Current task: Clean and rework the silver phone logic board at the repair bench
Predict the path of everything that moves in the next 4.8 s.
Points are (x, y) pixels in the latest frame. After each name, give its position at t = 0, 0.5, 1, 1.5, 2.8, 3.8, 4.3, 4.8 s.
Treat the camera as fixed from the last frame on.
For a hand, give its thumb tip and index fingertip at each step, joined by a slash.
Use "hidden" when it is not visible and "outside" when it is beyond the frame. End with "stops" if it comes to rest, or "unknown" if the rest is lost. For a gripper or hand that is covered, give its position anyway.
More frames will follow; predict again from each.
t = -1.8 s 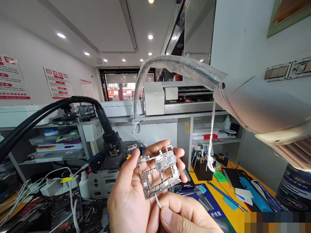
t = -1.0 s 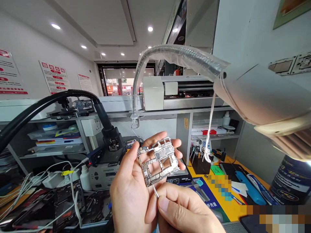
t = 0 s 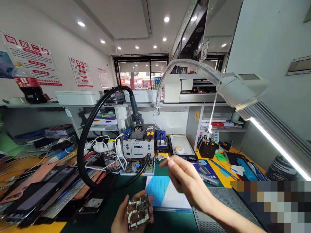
silver phone logic board: (138, 212) (136, 219) (136, 219) (134, 217) (134, 220) (164, 172) (170, 167) (169, 167)
metal tweezers: (169, 159) (192, 166) (185, 172) (186, 172) (189, 171) (199, 205) (205, 177) (193, 162)
left hand: (135, 193)/(145, 192) (132, 201)/(145, 198) (131, 203)/(144, 199) (130, 202)/(141, 198) (127, 205)/(141, 200) (159, 160)/(170, 160) (168, 157)/(177, 162) (166, 157)/(175, 161)
right hand: (169, 159)/(161, 168) (195, 164)/(190, 165) (184, 172)/(188, 178) (183, 172)/(187, 176) (185, 169)/(184, 167) (194, 178)/(189, 175) (198, 172)/(187, 166) (187, 160)/(181, 164)

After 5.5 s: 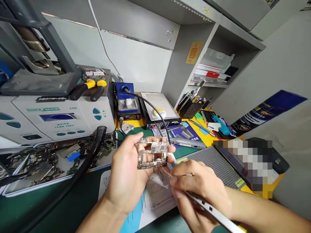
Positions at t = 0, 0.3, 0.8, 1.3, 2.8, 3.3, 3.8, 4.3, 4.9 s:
metal tweezers: (202, 202) (205, 195) (202, 190) (202, 197) (211, 179) (211, 187) (212, 189) (209, 194) (210, 200)
left hand: (142, 134)/(160, 138) (140, 133)/(159, 135) (142, 133)/(158, 135) (143, 131)/(160, 134) (140, 131)/(159, 133) (141, 131)/(157, 134) (144, 134)/(160, 133) (139, 140)/(162, 134) (140, 144)/(164, 137)
right hand: (177, 191)/(169, 190) (176, 184)/(174, 178) (172, 179)/(168, 176) (175, 182)/(167, 178) (177, 171)/(173, 166) (173, 175)/(169, 169) (173, 175)/(170, 171) (176, 180)/(171, 178) (176, 183)/(169, 182)

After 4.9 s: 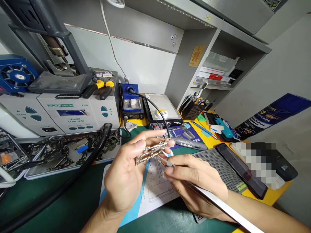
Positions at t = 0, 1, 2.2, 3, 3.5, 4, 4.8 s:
silver phone logic board: (152, 151) (153, 153) (146, 146) (149, 148) stops
metal tweezers: (204, 193) (212, 176) (219, 176) (223, 174) (224, 175) (224, 174) (218, 190)
left hand: (141, 138)/(164, 133) (145, 142)/(166, 136) (138, 131)/(155, 130) (141, 128)/(160, 135) (143, 129)/(161, 135) (144, 129)/(163, 138) (142, 128)/(160, 133)
right hand: (174, 178)/(166, 174) (173, 170)/(170, 165) (177, 165)/(178, 158) (180, 161)/(182, 156) (179, 163)/(178, 160) (179, 161)/(179, 158) (182, 170)/(177, 164)

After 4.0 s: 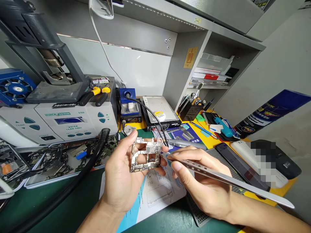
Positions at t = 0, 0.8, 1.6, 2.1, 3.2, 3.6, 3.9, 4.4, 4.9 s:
silver phone logic board: (146, 155) (146, 154) (155, 157) (160, 163) (159, 163) (159, 162) (158, 162) (158, 162) (158, 165)
metal tweezers: (219, 177) (213, 193) (218, 167) (228, 179) (228, 189) (227, 189) (217, 203) (207, 197) (201, 195)
left hand: (139, 133)/(158, 142) (138, 133)/(155, 137) (148, 137)/(170, 143) (155, 145)/(176, 153) (156, 147)/(175, 151) (155, 147)/(174, 150) (155, 145)/(172, 148) (153, 144)/(172, 150) (153, 142)/(172, 146)
right hand: (175, 165)/(174, 162) (178, 174)/(171, 168) (185, 160)/(184, 149) (186, 173)/(181, 163) (187, 176)/(181, 165) (188, 175)/(180, 165) (183, 182)/(175, 176) (184, 182)/(175, 170) (179, 180)/(172, 169)

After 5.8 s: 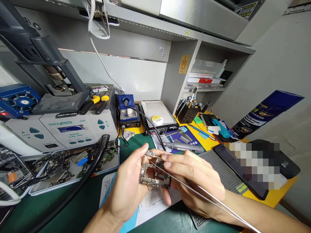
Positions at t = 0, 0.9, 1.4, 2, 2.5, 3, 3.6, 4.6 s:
silver phone logic board: (155, 171) (156, 168) (146, 159) (128, 178) (115, 176) (116, 180) (118, 189) (145, 203)
metal tweezers: (199, 193) (209, 186) (217, 169) (196, 197) (196, 197) (196, 197) (196, 197) hidden
small white cleaning cloth: (214, 130) (214, 130) (214, 130) (214, 130) (210, 122) (206, 114) (155, 144) (160, 163)
left hand: (150, 145)/(170, 145) (152, 146)/(172, 150) (142, 141)/(156, 146) (128, 160)/(139, 160) (110, 161)/(131, 157) (109, 160)/(131, 159) (106, 161)/(136, 165) (140, 172)/(158, 186)
right hand: (175, 178)/(166, 168) (179, 169)/(170, 159) (192, 144)/(184, 142) (206, 151)/(199, 142) unknown

